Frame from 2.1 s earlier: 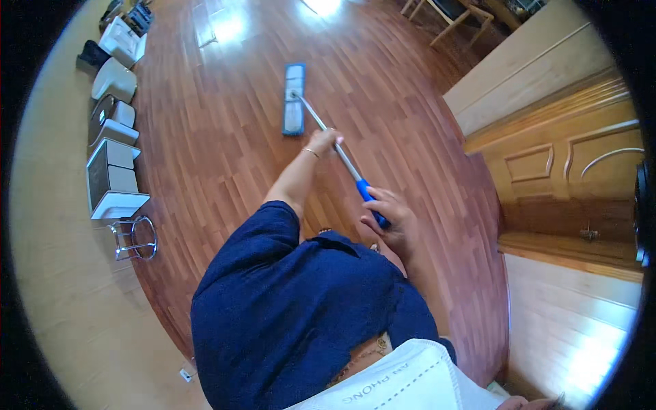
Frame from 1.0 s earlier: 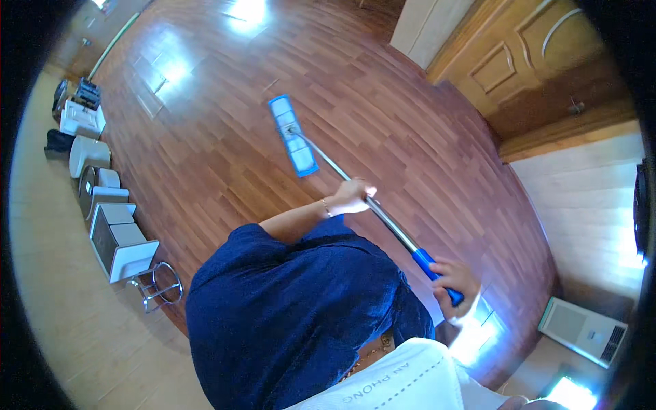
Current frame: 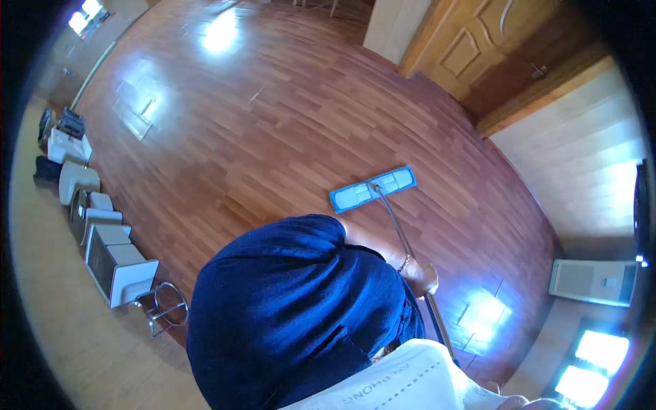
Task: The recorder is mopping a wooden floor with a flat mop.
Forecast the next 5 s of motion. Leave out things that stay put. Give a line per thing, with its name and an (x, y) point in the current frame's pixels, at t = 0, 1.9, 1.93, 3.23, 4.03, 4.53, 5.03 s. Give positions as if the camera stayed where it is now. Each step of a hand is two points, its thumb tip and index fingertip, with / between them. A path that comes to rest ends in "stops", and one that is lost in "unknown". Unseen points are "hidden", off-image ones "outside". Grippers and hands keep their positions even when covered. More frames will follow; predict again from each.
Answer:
blue flat mop with metal handle: (374, 188) (164, 248) (164, 253) (250, 155) (269, 213) (204, 280) (216, 359)
left hand: (419, 294)/(420, 290) (236, 228)/(232, 229) (236, 231)/(232, 232) (337, 193)/(335, 190) (401, 233)/(398, 229) (292, 229)/(289, 229) (278, 288)/(278, 286)
right hand: (463, 372)/(472, 360) (272, 258)/(272, 250) (271, 259)/(271, 252) (394, 276)/(397, 272) (552, 307)/(542, 288) (374, 324)/(372, 288) (346, 375)/(323, 336)

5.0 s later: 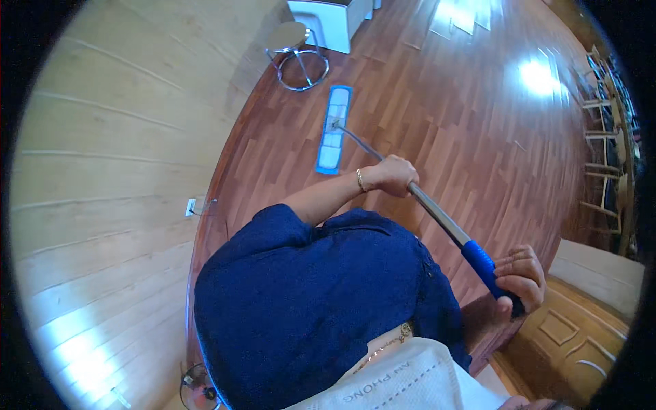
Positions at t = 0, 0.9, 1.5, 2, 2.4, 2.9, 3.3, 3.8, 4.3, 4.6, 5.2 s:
blue flat mop with metal handle: (335, 126) (268, 134) (385, 175) (418, 231) (431, 212) (442, 306) (401, 379) (327, 376) (366, 379) (418, 363) (468, 270)
left hand: (405, 191)/(404, 190) (332, 171)/(332, 168) (408, 213)/(401, 207) (359, 252)/(398, 202) (279, 306)/(274, 279) (268, 306)/(303, 279) (410, 377)/(426, 369) (379, 380)/(383, 383) (364, 375)/(372, 380) (366, 359)/(377, 364) (374, 354)/(373, 349)
right hand: (495, 314)/(500, 278) (374, 242)/(383, 246) (356, 341)/(370, 336) (362, 262)/(369, 250) (365, 188)/(368, 187) (384, 226)/(384, 238) (391, 301)/(380, 310) (342, 329)/(333, 332) (363, 334)/(361, 341) (396, 317)/(401, 330) (414, 235)/(421, 241)

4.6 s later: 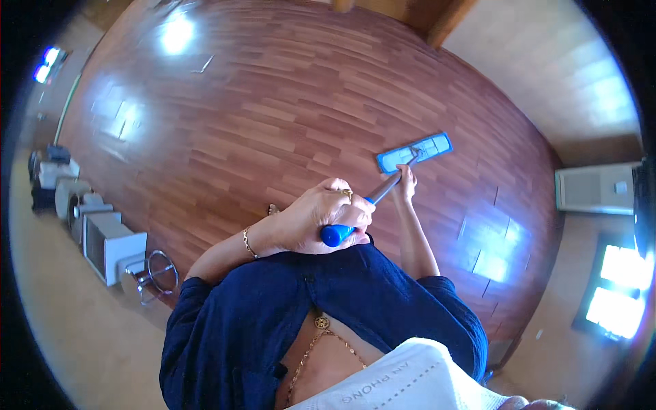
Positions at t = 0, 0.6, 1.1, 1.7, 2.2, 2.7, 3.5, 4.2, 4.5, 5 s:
blue flat mop with metal handle: (415, 152) (263, 135) (224, 180) (301, 90) (407, 99) (430, 155) (407, 45) (284, 30) (244, 68) (232, 88)
left hand: (361, 245)/(362, 234) (319, 253)/(304, 260) (340, 280)/(323, 272) (332, 224)/(315, 213) (354, 154)/(350, 142) (365, 134)/(367, 129) (362, 59)/(359, 53) (301, 59)/(294, 58) (306, 76)/(284, 87) (351, 76)/(304, 85)
right hand: (380, 178)/(397, 169) (271, 184)/(276, 175) (250, 225)/(254, 217) (293, 147)/(301, 144) (383, 133)/(391, 134) (406, 163)/(411, 166) (374, 77)/(379, 80) (269, 95)/(274, 88) (245, 145)/(250, 136) (252, 165)/(253, 159)

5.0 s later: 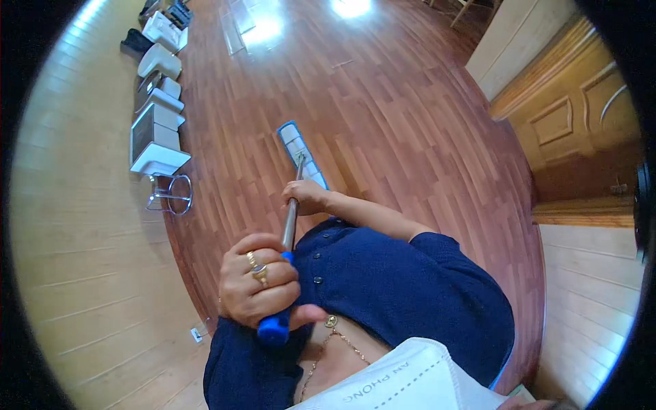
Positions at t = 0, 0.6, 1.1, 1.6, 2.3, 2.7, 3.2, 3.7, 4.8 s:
blue flat mop with metal handle: (302, 156) (426, 133) (485, 165) (477, 176) (453, 85) (413, 28) (388, 20) (377, 31) (443, 166)
left hand: (330, 320)/(291, 294) (371, 280)/(354, 245) (406, 203)/(405, 183) (411, 138)/(410, 130) (376, 70)/(371, 64) (388, 56)/(379, 52) (380, 107)/(375, 91) (355, 142)/(352, 136) (414, 256)/(416, 248)
right hand: (286, 209)/(291, 205) (367, 173)/(374, 175) (427, 173)/(435, 183) (437, 173)/(443, 180) (404, 103)/(410, 105) (370, 67)/(374, 57) (410, 71)/(413, 70) (415, 119)/(420, 111) (335, 339)/(359, 342)

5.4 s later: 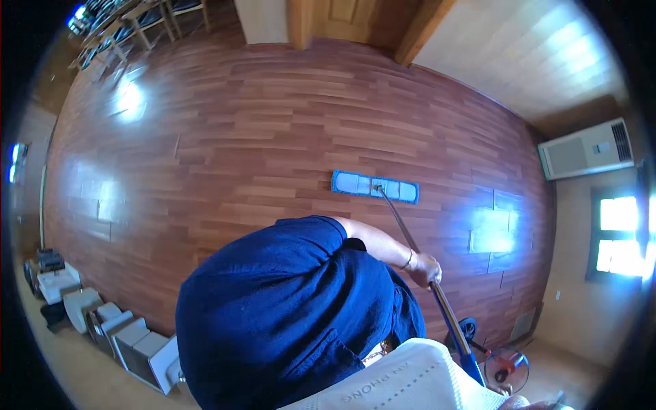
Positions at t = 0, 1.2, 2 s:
blue flat mop with metal handle: (376, 188) (182, 185) (171, 264)
left hand: (427, 288)/(428, 284) (270, 179)/(259, 186) (231, 247)/(226, 258)
right hand: (479, 389)/(486, 378) (293, 252)/(301, 245) (257, 292)/(258, 290)

